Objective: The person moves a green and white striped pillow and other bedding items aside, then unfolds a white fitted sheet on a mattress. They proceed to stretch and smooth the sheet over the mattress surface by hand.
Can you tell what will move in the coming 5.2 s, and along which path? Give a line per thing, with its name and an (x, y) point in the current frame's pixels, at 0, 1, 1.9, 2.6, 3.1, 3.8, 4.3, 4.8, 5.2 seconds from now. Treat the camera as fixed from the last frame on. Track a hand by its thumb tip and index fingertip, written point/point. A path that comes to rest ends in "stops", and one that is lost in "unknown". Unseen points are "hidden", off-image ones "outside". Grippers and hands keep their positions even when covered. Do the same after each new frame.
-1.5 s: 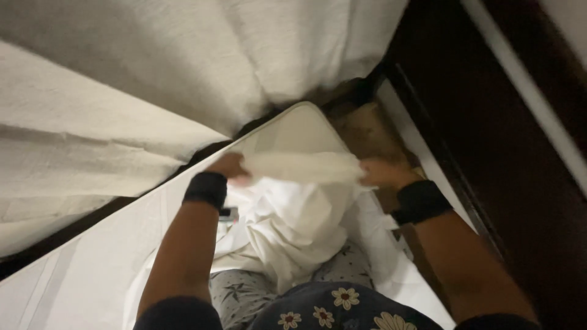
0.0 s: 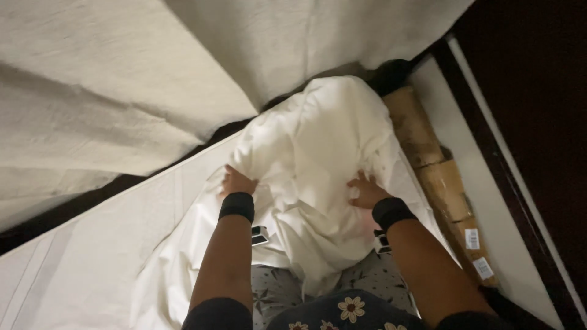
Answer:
white fitted sheet: (298, 188) (285, 192) (281, 197) (283, 186) (285, 176) (304, 179) (295, 176) (297, 182) (304, 180)
left hand: (256, 180)/(230, 169) (253, 199)/(247, 193) (233, 228)/(219, 216) (334, 189)/(324, 172) (328, 204)/(315, 183) (328, 193)/(324, 189) (306, 196)/(302, 194) (318, 201)/(307, 186) (329, 213)/(322, 195)
right hand: (348, 204)/(347, 185) (349, 199)/(352, 179) (348, 210)/(348, 198) (393, 190)/(400, 179) (369, 191)/(367, 172) (468, 182)/(489, 165) (418, 198)/(425, 196) (398, 177)/(413, 164) (462, 226)/(459, 223)

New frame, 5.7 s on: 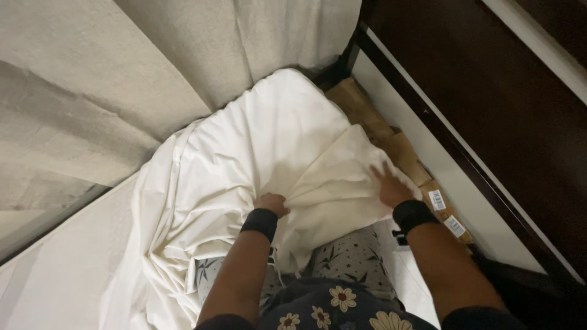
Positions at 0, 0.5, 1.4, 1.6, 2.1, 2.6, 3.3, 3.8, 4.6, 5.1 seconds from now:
white fitted sheet: (261, 183) (261, 185) (270, 189) (268, 185) (266, 183) (262, 175) (269, 173) (273, 164) (281, 157) (280, 158)
left hand: (289, 211)/(284, 200) (291, 206)/(285, 194) (256, 186)/(245, 166) (258, 185)/(241, 165) (242, 185)/(223, 169) (208, 142)/(199, 128) (190, 144)/(179, 143) (275, 135)/(262, 112) (274, 131)/(255, 106) (274, 123)/(254, 99)
right hand: (383, 194)/(384, 174) (393, 221)/(404, 215) (312, 172)/(309, 153) (304, 180)/(307, 158) (298, 167)/(298, 149) (291, 168)/(288, 140) (293, 163)/(290, 136) (290, 162)/(287, 136) (307, 138)/(311, 109) (307, 135)/(311, 107)

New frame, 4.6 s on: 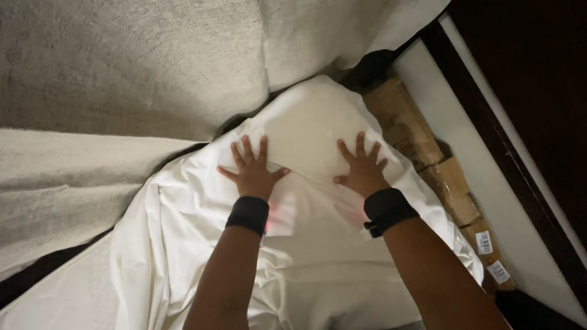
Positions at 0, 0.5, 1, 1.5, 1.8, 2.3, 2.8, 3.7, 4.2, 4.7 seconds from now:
white fitted sheet: (298, 211) (296, 211) (300, 212) (301, 201) (301, 199) (297, 201) (295, 196) (298, 204) (294, 226) (301, 232)
left hand: (289, 172)/(264, 136) (289, 161)/(261, 123) (315, 178)/(279, 132) (311, 182)/(267, 139) (308, 184)/(262, 143) (308, 189)/(265, 147) (308, 188)/(266, 149) (308, 188)/(266, 147) (309, 188)/(267, 140) (310, 166)/(315, 135)
right hand: (332, 183)/(339, 141) (332, 177)/(339, 137) (343, 154)/(345, 121) (345, 162)/(327, 137) (341, 161)/(324, 144) (322, 94)/(315, 91) (320, 107)/(319, 101) (342, 174)/(323, 155) (341, 186)/(324, 154) (339, 199)/(325, 172)

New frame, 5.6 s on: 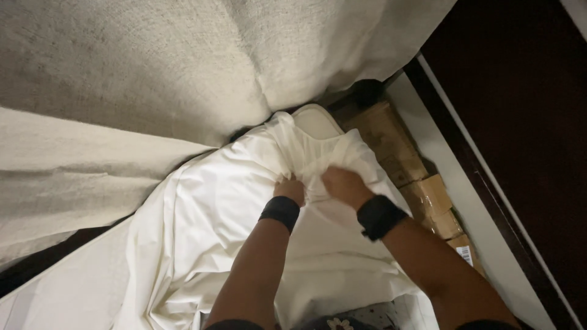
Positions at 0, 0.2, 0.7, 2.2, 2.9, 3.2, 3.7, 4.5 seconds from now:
white fitted sheet: (289, 234) (291, 237) (287, 218) (289, 206) (289, 206) (288, 204) (289, 209) (288, 211)
left hand: (301, 197)/(299, 185) (304, 204)/(303, 183) (307, 189)/(307, 161) (291, 199)/(282, 160) (300, 194)/(289, 156) (298, 192)/(288, 153) (296, 193)/(287, 155) (298, 174)/(292, 159)
right hand: (323, 184)/(326, 181) (324, 163)/(329, 137) (336, 125)/(342, 115) (336, 169)/(342, 129) (338, 139)/(350, 132) (343, 138)/(352, 132) (345, 138)/(351, 134) (328, 149)/(350, 134)

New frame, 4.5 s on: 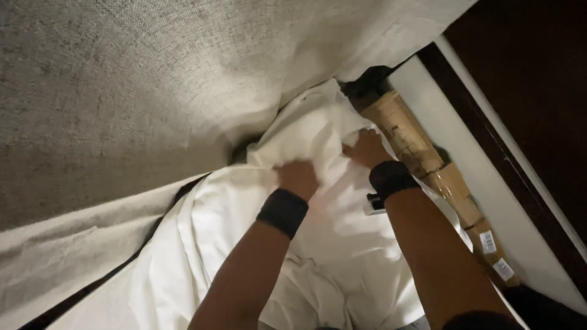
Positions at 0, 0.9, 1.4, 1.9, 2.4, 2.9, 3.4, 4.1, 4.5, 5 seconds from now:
white fitted sheet: (307, 225) (325, 194) (321, 186) (317, 189) (315, 201) (319, 193) (324, 190) (290, 227) (286, 231) (298, 228)
left hand: (316, 183)/(305, 166) (338, 180)/(312, 126) (336, 182)/(309, 129) (335, 181)/(309, 129) (334, 179)/(308, 128) (334, 179)/(308, 127) (332, 177)/(309, 124) (283, 155)/(266, 138) (216, 184)/(210, 186) (206, 194)/(201, 196)
right hand: (341, 150)/(362, 130) (333, 106)/(328, 89) (318, 102)/(314, 91) (315, 110)/(310, 108) (320, 124)/(319, 124) (326, 119)/(326, 118) (356, 115)/(351, 104) (347, 186)/(341, 133) (345, 182)/(341, 128) (346, 181)/(339, 126)

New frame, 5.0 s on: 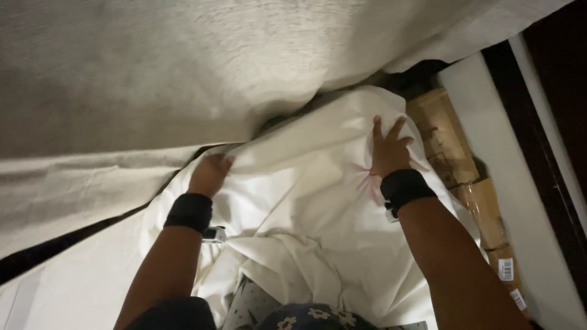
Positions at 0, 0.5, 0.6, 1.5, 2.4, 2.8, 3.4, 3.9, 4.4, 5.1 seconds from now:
white fitted sheet: (312, 211) (304, 216) (308, 208) (314, 212) (324, 210) (326, 212) (323, 208) (349, 172) (348, 167) (341, 169)
left hand: (231, 159)/(226, 161) (224, 206)/(188, 193) (224, 213)/(188, 198) (253, 179)/(246, 171) (279, 194)/(272, 189) (303, 167)/(301, 168) (350, 151)/(345, 107) (370, 165)/(358, 97) (367, 164)/(350, 105) (363, 162)/(346, 103)
right hand: (371, 174)/(377, 117) (364, 175)/(364, 145) (348, 184)/(348, 154) (380, 200)/(379, 188) (390, 205)/(400, 171) (391, 208)/(394, 189) (407, 167)/(420, 157) (427, 86)/(428, 85) (395, 88)/(396, 89) (392, 123)/(394, 125)

